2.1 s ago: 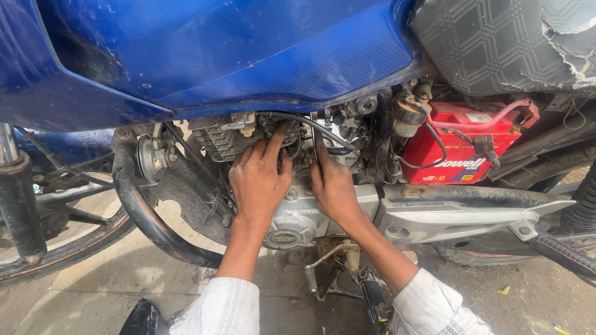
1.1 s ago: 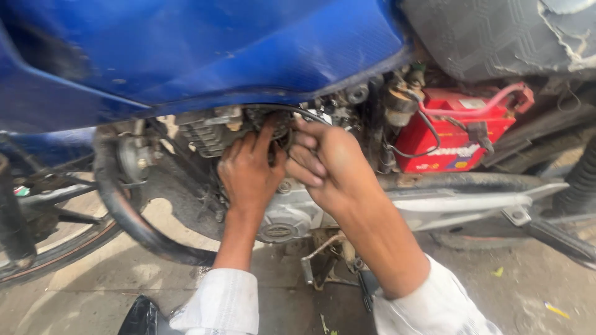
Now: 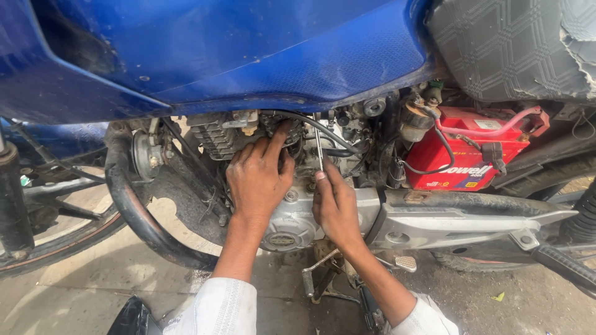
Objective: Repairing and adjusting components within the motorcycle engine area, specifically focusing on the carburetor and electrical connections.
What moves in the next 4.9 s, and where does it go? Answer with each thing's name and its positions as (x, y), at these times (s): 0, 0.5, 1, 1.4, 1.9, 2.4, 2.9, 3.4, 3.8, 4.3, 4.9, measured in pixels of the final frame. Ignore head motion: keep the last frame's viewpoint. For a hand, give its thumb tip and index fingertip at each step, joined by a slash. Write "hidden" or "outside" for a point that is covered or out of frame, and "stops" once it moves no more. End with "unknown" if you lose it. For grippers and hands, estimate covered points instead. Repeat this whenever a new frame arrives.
small silver spanner: (319, 151) (316, 147) (321, 143) (319, 144) (315, 145) (316, 149) (317, 145) (316, 145) (312, 143) (309, 142) (310, 161)
right hand: (317, 174)/(317, 154) (317, 173)/(326, 146) (324, 169)/(328, 153) (317, 173)/(324, 143) (317, 174)/(325, 145) (308, 160)/(315, 141) (317, 177)/(323, 151) (313, 176)/(323, 146) (311, 174)/(323, 140) (307, 177)/(318, 143) (299, 202)/(308, 169)

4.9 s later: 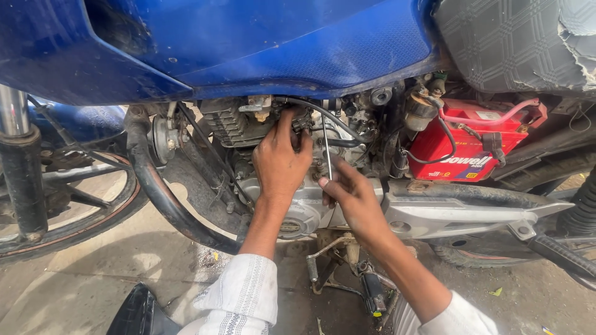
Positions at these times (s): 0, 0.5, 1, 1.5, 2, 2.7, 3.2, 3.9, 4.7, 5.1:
small silver spanner: (327, 149) (344, 143) (328, 141) (333, 128) (330, 141) (322, 142) (325, 137) (323, 143) stops
right hand: (316, 187)/(323, 157) (338, 154)/(322, 153) (325, 167)/(332, 142) (324, 156)/(312, 150) (326, 178)/(332, 146) (318, 167)/(326, 132) (320, 159)/(318, 152) (318, 172)/(331, 141) (322, 164)/(328, 139) (328, 170)/(333, 152)

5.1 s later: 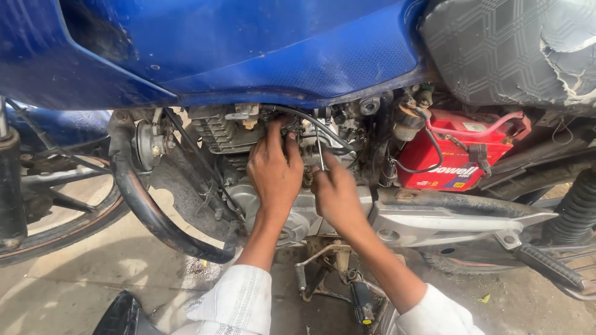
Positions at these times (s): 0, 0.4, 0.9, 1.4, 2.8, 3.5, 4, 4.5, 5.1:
left hand: (291, 136)/(285, 120) (290, 135)/(286, 120) (290, 135)/(285, 121) (290, 136)/(285, 120) (285, 139)/(278, 120) (290, 141)/(284, 122) stops
right hand: (320, 175)/(325, 156) (308, 173)/(313, 147) (313, 177)/(321, 153) (311, 180)/(321, 145) (316, 158)/(314, 162) (314, 180)/(323, 147) (315, 158)/(307, 155) (320, 180)/(327, 151) (310, 182)/(316, 149)

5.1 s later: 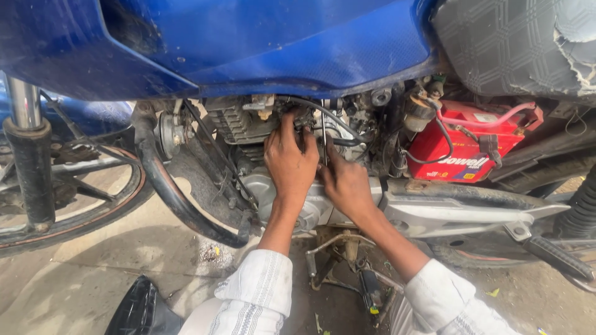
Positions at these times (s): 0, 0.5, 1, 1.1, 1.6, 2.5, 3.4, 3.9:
right hand: (323, 168)/(329, 137) (327, 146)/(318, 140) (330, 174)/(337, 143) (332, 171)/(337, 143) (325, 170)/(333, 138) (326, 151)/(327, 135) (323, 168)/(333, 139) (334, 170)/(326, 169)

